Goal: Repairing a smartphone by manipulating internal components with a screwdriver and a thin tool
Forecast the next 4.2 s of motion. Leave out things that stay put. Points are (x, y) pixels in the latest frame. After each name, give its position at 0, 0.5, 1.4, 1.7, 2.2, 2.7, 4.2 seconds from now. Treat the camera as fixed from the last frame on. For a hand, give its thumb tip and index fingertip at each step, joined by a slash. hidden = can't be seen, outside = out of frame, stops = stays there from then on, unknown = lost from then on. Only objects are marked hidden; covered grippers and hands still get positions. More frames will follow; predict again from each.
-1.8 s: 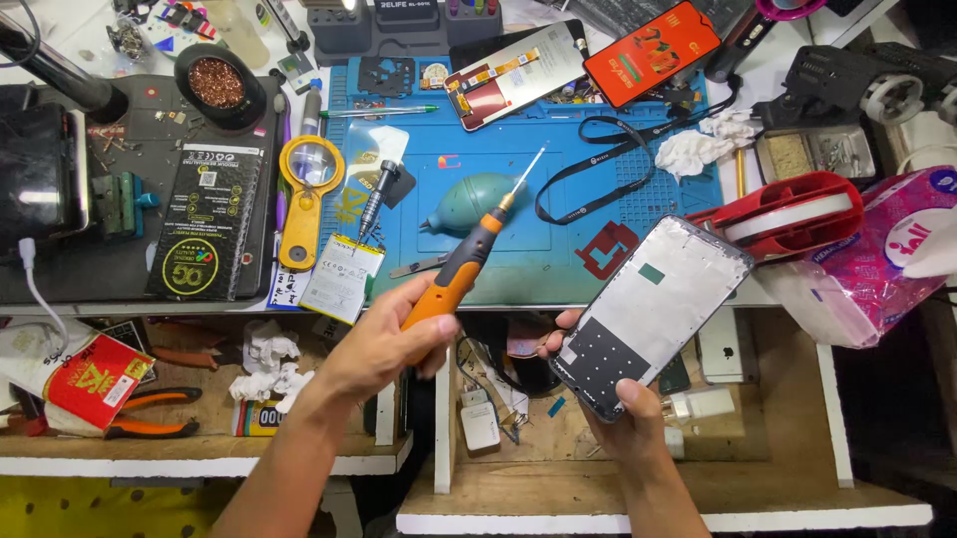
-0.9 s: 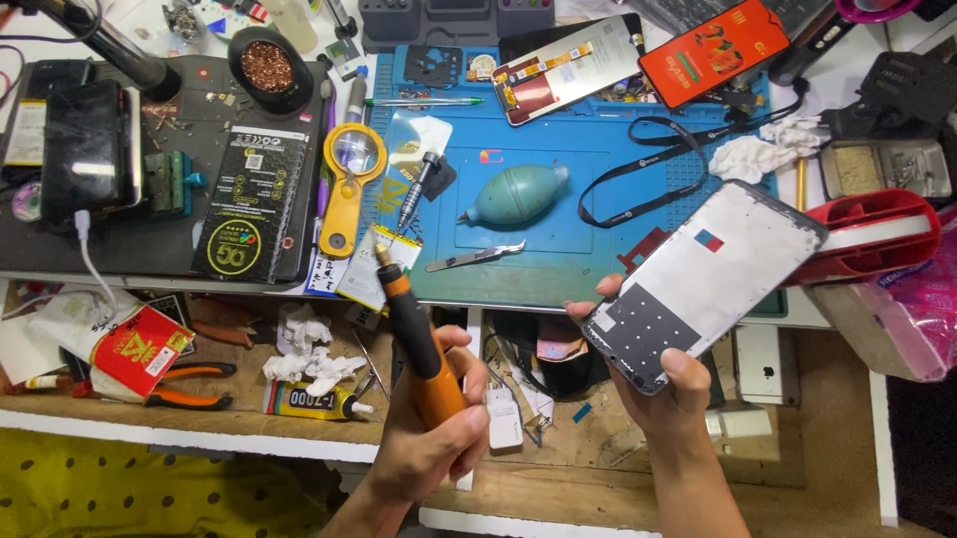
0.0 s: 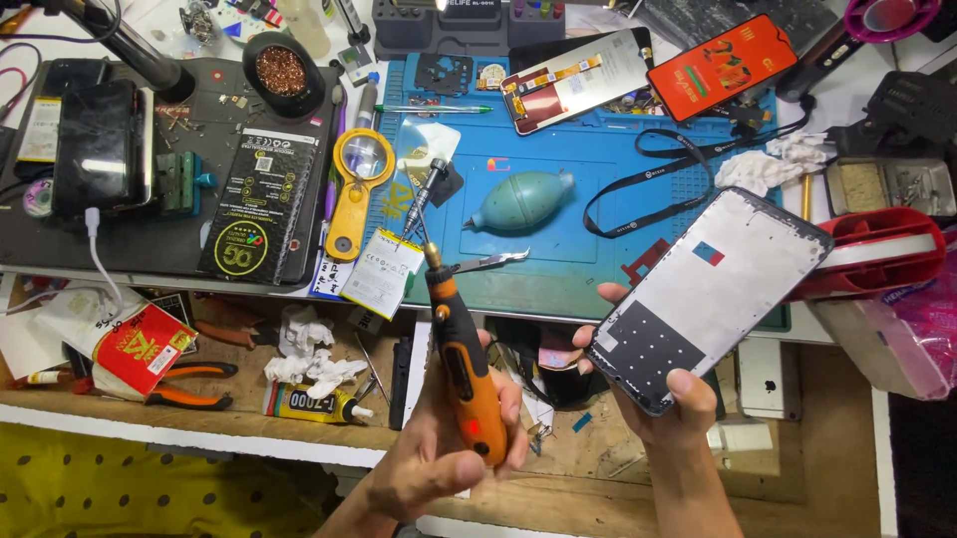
orange and black electric rotary tool: (461, 356) (512, 445) (508, 429) (507, 429) (502, 437) (482, 449) (506, 455)
silver and black smartphone frame: (709, 299) (720, 308) (714, 316) (713, 315) (709, 313) (712, 306) (763, 410)
left hand: (476, 467)/(482, 342) (511, 478)/(511, 401) (508, 460)/(511, 390) (507, 458)/(511, 388) (501, 462)/(504, 395) (479, 478)/(482, 404) (494, 488)/(506, 411)
right hand: (669, 374)/(613, 290) (673, 391)/(635, 303) (664, 397)/(614, 312) (669, 398)/(617, 312) (665, 394)/(616, 312) (661, 383)/(617, 299) (613, 418)/(658, 326)

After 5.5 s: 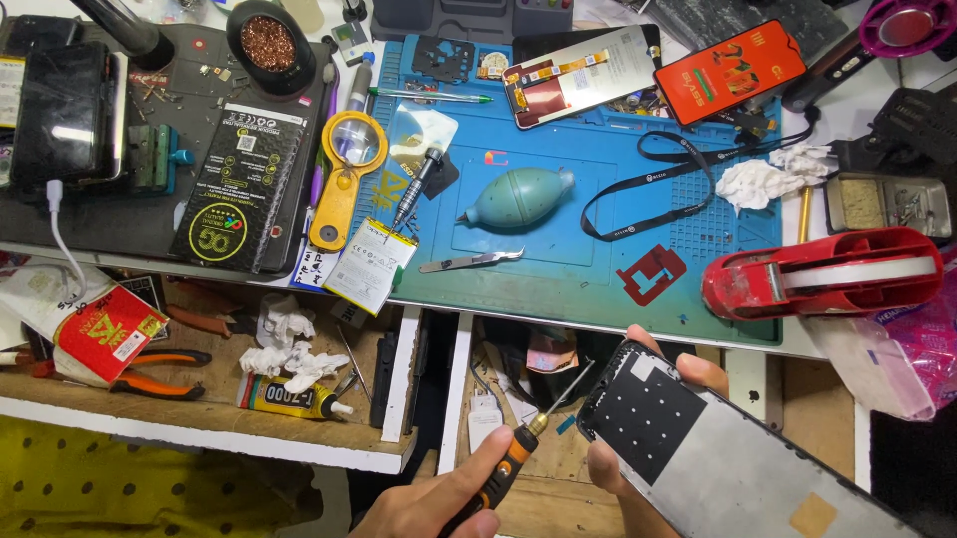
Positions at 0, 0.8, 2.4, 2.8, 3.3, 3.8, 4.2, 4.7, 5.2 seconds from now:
orange and black electric rotary tool: (501, 474) (506, 472) (510, 457) (495, 458) (497, 464) (490, 454) (483, 450) (483, 452) (492, 457)
silver and black smartphone frame: (748, 471) (718, 479) (751, 478) (797, 426) (795, 433) (797, 420) (798, 411) (778, 367) (806, 453)
left hand: (487, 515)/(504, 431) (493, 510)/(514, 430) (502, 495)/(516, 418) (475, 487)/(504, 426) (477, 487)/(511, 433) (476, 479)/(505, 423) (474, 486)/(494, 416) (474, 487)/(494, 419) (477, 493)/(502, 426)
right hand: (592, 465)/(672, 364) (651, 365)/(621, 333) (614, 467)/(674, 372) (660, 450)/(703, 350) outside/(678, 462) unknown

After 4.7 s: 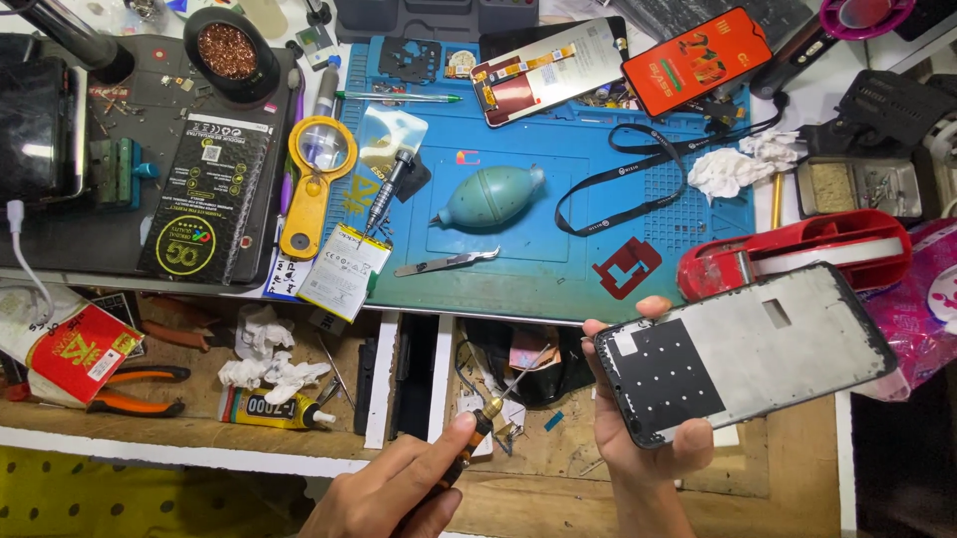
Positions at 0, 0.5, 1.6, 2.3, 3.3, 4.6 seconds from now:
orange and black electric rotary tool: (456, 454) (465, 459) (480, 465) (477, 463) (421, 433) (443, 422)
silver and black smartphone frame: (745, 354) (770, 439) (762, 461) (746, 469) (697, 340) (659, 340)
left hand: (450, 490)/(465, 420) (452, 496)/(474, 427) (461, 500)/(486, 434) (468, 492)/(492, 426) (412, 456)/(453, 411) (450, 447)/(474, 403)
right hand: (692, 421)/(676, 318) (625, 470)/(688, 356) (603, 465)/(668, 357) (631, 446)/(638, 354) (634, 422)/(642, 301) (616, 444)/(559, 322)

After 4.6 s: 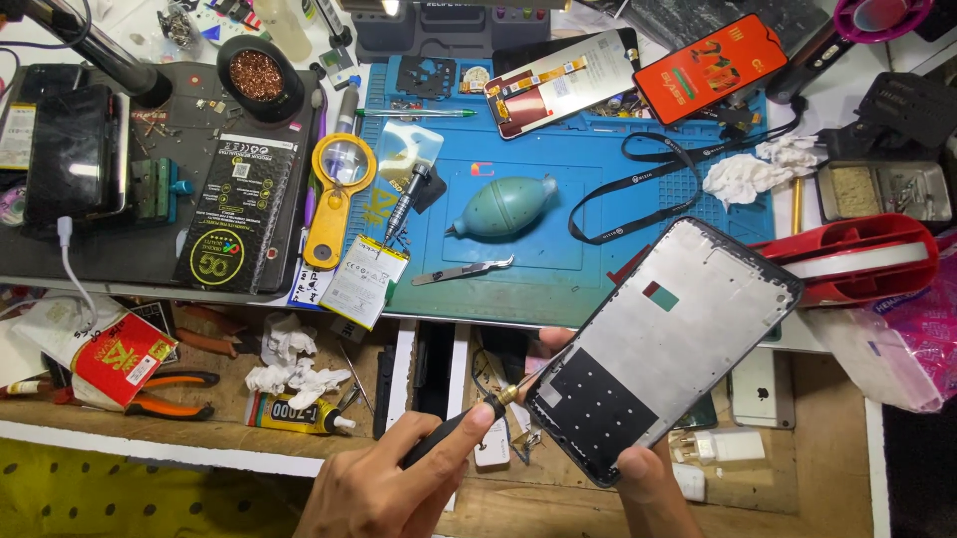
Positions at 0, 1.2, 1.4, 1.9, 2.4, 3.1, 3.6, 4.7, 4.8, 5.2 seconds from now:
orange and black electric rotary tool: (453, 430) (456, 453) (458, 452) (456, 448) (457, 451) (456, 446) (457, 448) (444, 442) (433, 433) (425, 445)
silver and black smartphone frame: (665, 350) (676, 353) (674, 355) (671, 356) (687, 354) (684, 356) (682, 357) (654, 341) (654, 341) (644, 326)
left hand: (461, 455)/(484, 412) (437, 470)/(482, 435) (445, 471)/(483, 429) (449, 464)/(481, 426) (442, 467)/(481, 431) (443, 465)/(479, 428) (443, 468)/(481, 430) (445, 465)/(469, 418) (439, 459)/(461, 412) (420, 465)/(453, 424)
right hand: (622, 454)/(567, 332) (635, 461)/(559, 341) (635, 463)/(559, 340) (635, 460)/(570, 340) (630, 457)/(592, 336) (634, 465)/(578, 339) (633, 464)/(565, 342) (641, 438)/(580, 319) (658, 436)/(564, 327) (634, 399)/(590, 302)

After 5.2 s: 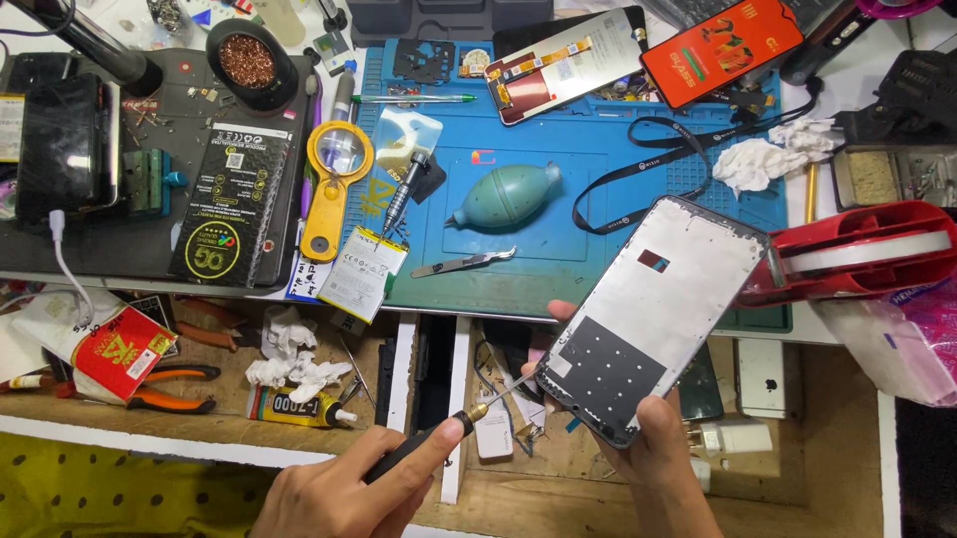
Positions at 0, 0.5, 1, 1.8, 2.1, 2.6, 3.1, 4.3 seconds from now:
orange and black electric rotary tool: (425, 442) (427, 432) (445, 421) (449, 432) stops
silver and black smartphone frame: (652, 320) (629, 336) (622, 345) (645, 346) (645, 347) (638, 350) stops
left hand: (420, 462)/(453, 421) (426, 454)/(454, 406) (455, 451)/(474, 391) (455, 460)/(479, 407) stops
right hand: (641, 398)/(595, 294) (609, 433)/(560, 317) (579, 449)/(543, 339) (615, 449)/(553, 335) (615, 450)/(546, 335) (607, 455)/(544, 342) (603, 456)/(544, 345) (597, 457)/(548, 347)

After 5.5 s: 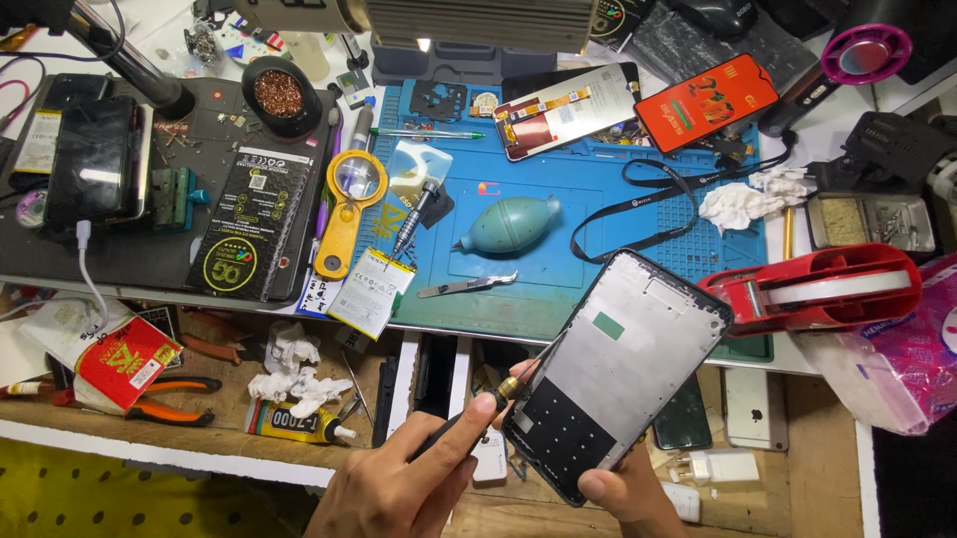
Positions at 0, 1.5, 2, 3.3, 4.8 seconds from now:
silver and black smartphone frame: (618, 377) (612, 377) (602, 382) (595, 387) (593, 389)
right hand: (582, 471)/(535, 366) (578, 471)/(539, 385) (569, 481)/(529, 383) stops

